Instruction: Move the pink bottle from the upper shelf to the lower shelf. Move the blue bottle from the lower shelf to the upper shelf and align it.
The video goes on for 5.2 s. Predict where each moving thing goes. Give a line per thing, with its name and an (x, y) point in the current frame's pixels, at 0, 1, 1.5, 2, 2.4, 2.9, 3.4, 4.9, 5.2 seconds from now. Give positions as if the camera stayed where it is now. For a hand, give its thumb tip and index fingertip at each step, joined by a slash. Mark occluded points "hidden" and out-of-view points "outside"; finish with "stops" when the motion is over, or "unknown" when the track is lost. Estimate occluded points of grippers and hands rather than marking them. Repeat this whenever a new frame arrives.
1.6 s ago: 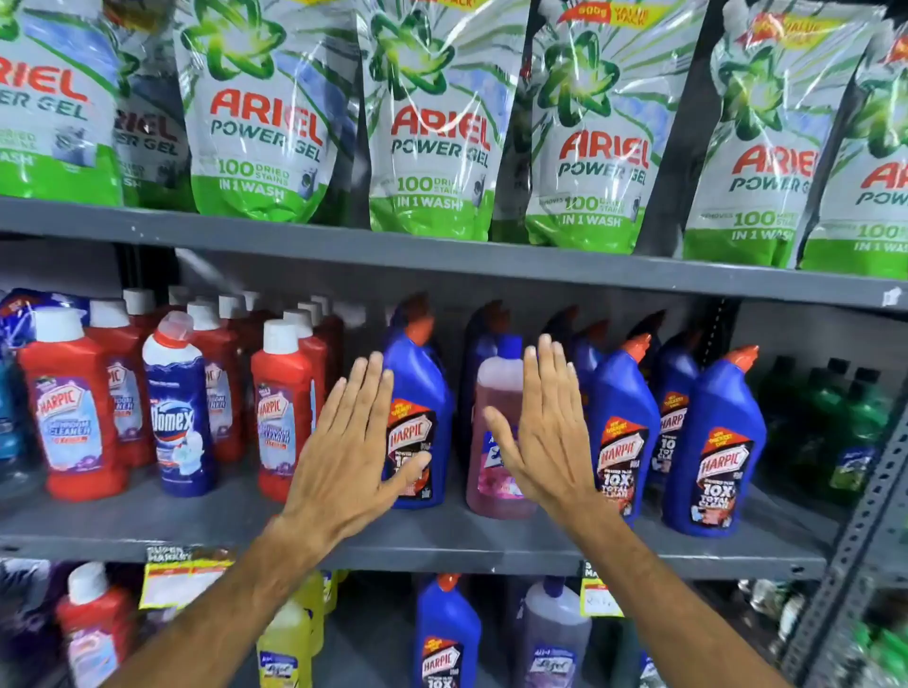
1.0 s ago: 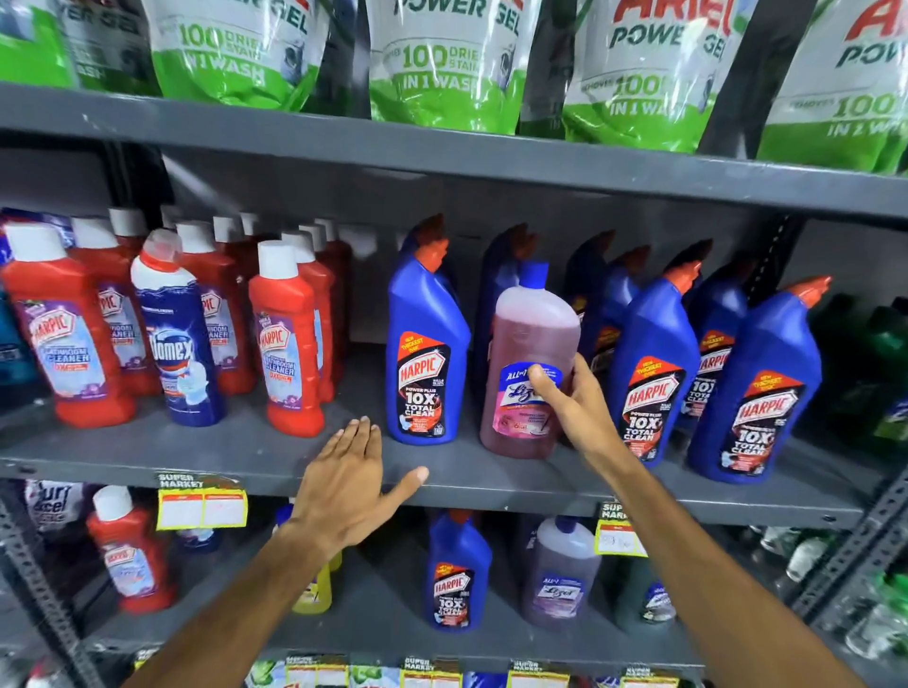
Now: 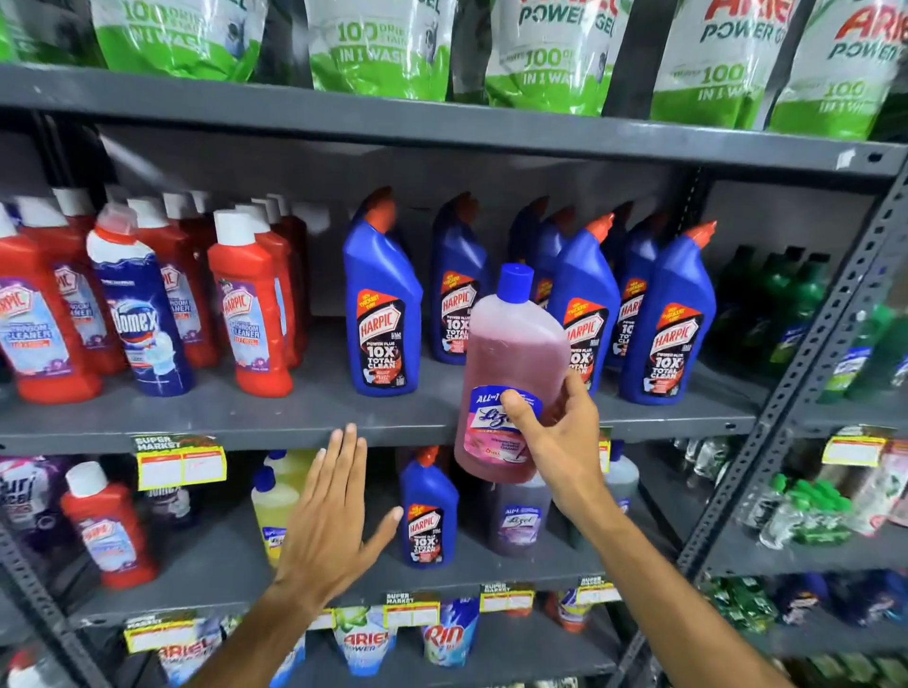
pink Lizol bottle with blue cap: (511, 380) (483, 517) (484, 511) stops
blue Harpic bottle with orange cap: (427, 511) (427, 511) (427, 511) (427, 511) (420, 511) (424, 502) (454, 344) (470, 318) (481, 324)
left hand: (396, 504)/(358, 440) (394, 597)/(366, 550) (392, 596)/(365, 551) (392, 595)/(367, 549) (393, 588)/(366, 542) (403, 588)/(371, 509) (385, 417)/(332, 353) (390, 424)/(337, 372) (392, 428)/(338, 372)
right hand: (501, 393)/(530, 367) (467, 536)/(499, 528) (465, 527)/(504, 517) (415, 498)/(434, 467) (412, 517)/(426, 486) (420, 506)/(435, 467) (438, 322)/(462, 276) (458, 386)/(474, 348) (464, 386)/(500, 340)

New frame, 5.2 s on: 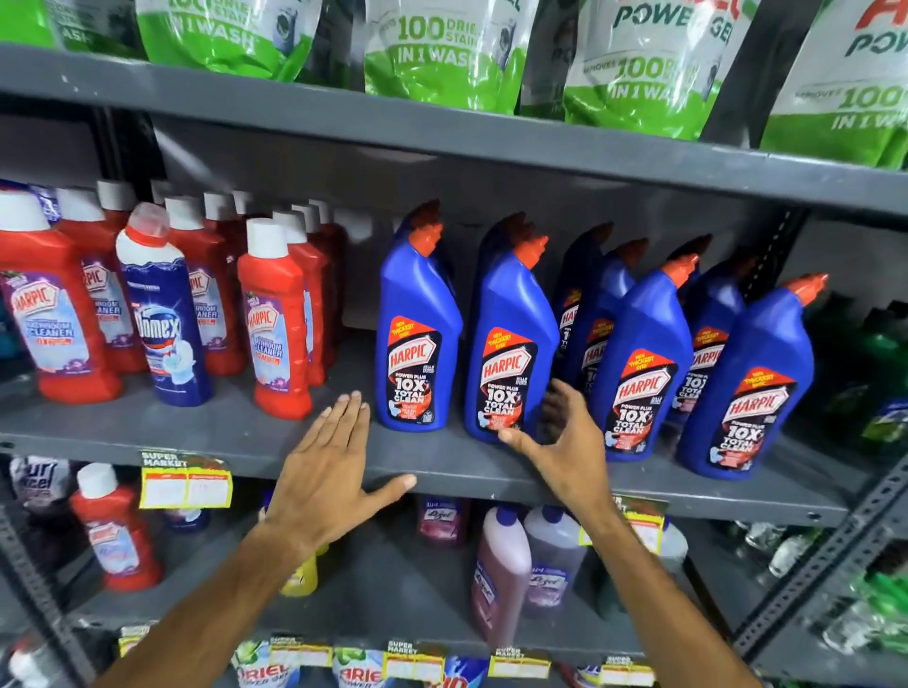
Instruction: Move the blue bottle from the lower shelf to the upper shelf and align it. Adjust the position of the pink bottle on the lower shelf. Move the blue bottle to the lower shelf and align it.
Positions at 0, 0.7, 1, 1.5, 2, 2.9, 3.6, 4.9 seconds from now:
pink Lizol bottle with blue cap: (501, 575) (501, 564) (501, 562) (451, 549) (446, 544) stops
dark blue and white Domex bottle: (162, 309) (162, 309) (162, 309) (162, 309) (162, 309) (162, 309) (162, 309) (189, 311)
left hand: (413, 476)/(361, 400) (406, 649)/(380, 574) (407, 642)/(380, 569) (409, 640)/(381, 572) (407, 642)/(379, 575) (407, 641)/(379, 571) (267, 649)/(202, 572) (85, 451)/(41, 403)
right hand: (499, 433)/(544, 384) (486, 598)/(526, 567) (474, 601)/(514, 581) (434, 595)/(464, 561) (433, 604)/(453, 566) (438, 609)/(466, 566) (287, 609)/(287, 582) (148, 362)/(192, 340)

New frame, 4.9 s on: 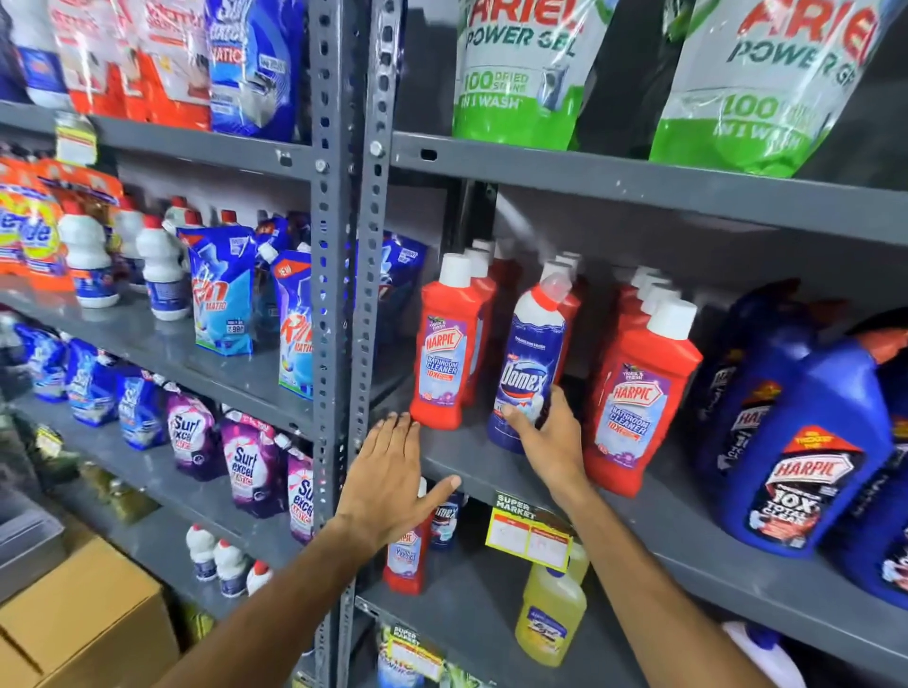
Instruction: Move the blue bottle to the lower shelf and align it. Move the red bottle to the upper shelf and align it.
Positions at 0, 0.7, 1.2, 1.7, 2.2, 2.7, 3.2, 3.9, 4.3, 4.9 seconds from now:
dark blue and white Domex bottle: (529, 362) (462, 412) (425, 550) (467, 559) (477, 534) (474, 543) stops
red Harpic bottle with white cap: (407, 546) (407, 546) (407, 546) (407, 546) (407, 546) (407, 546) (409, 531) (426, 537) (489, 379) (508, 367)
left hand: (456, 478)/(410, 421) (409, 544)/(363, 467) (419, 640)/(368, 569) (424, 640)/(380, 594) (431, 628)/(382, 591) (430, 632)/(384, 589) (429, 632)/(383, 588) (396, 611)/(354, 545) (446, 462)/(406, 398) (453, 445)/(400, 407)
right hand: (502, 407)/(529, 390) (441, 473)/(461, 434) (411, 606)/(429, 568) (456, 606)/(471, 581) (465, 574)/(476, 556) (451, 604)/(473, 602) (399, 556)/(418, 541) (407, 576)/(427, 546) (479, 409)/(497, 382) (498, 384)/(516, 360)

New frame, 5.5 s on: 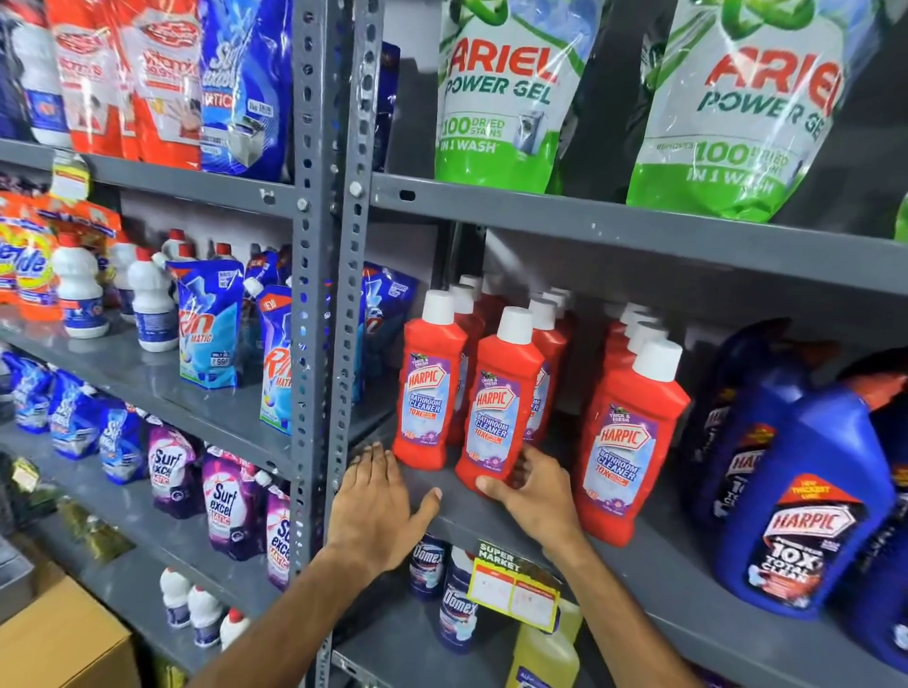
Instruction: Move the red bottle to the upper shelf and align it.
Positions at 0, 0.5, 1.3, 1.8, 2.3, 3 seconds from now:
dark blue and white Domex bottle: (458, 601) (458, 601) (458, 601) (442, 583) (399, 574) (400, 577)
red Harpic bottle with white cap: (499, 403) (503, 398) (523, 410) stops
left hand: (434, 491)/(383, 448) (432, 487)/(381, 446) (411, 673)/(376, 616) (414, 680)/(365, 622) stops
right hand: (474, 486)/(497, 448) (482, 487)/(517, 446) (452, 650)/(471, 615) (429, 640)/(447, 621) (387, 635)/(403, 609) (388, 639)/(416, 605)

